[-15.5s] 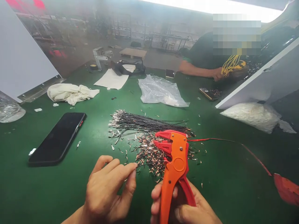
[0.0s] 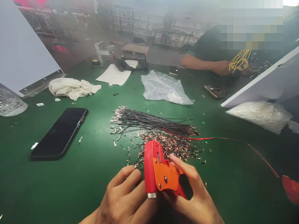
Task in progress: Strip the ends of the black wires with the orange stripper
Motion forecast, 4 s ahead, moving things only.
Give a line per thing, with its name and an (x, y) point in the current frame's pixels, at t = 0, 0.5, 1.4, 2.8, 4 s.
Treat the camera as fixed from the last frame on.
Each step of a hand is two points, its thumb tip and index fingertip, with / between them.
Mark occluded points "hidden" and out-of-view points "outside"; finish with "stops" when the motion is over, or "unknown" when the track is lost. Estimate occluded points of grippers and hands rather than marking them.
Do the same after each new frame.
orange and red wire stripper: (161, 174) (170, 158) (187, 143) (172, 179) (172, 185)
thin black wire: hidden (161, 180) (163, 167) (150, 177) (158, 185)
left hand: (152, 189)/(159, 192) (153, 191)/(158, 194) (144, 177)/(150, 174) (136, 180)/(142, 181) (143, 188)/(154, 193)
right hand: (165, 186)/(173, 157) (172, 183)/(164, 178) (182, 162)/(176, 157) outside outside

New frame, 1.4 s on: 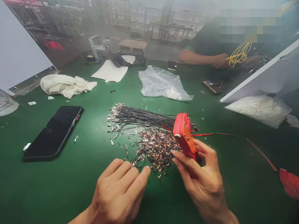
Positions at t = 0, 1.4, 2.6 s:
orange and red wire stripper: (186, 139) (171, 177) (171, 184)
thin black wire: (161, 164) (147, 177) (156, 183)
left hand: (141, 175)/(149, 172) (133, 179)/(139, 181) (141, 187)/(152, 192)
right hand: (181, 159)/(175, 154) outside outside

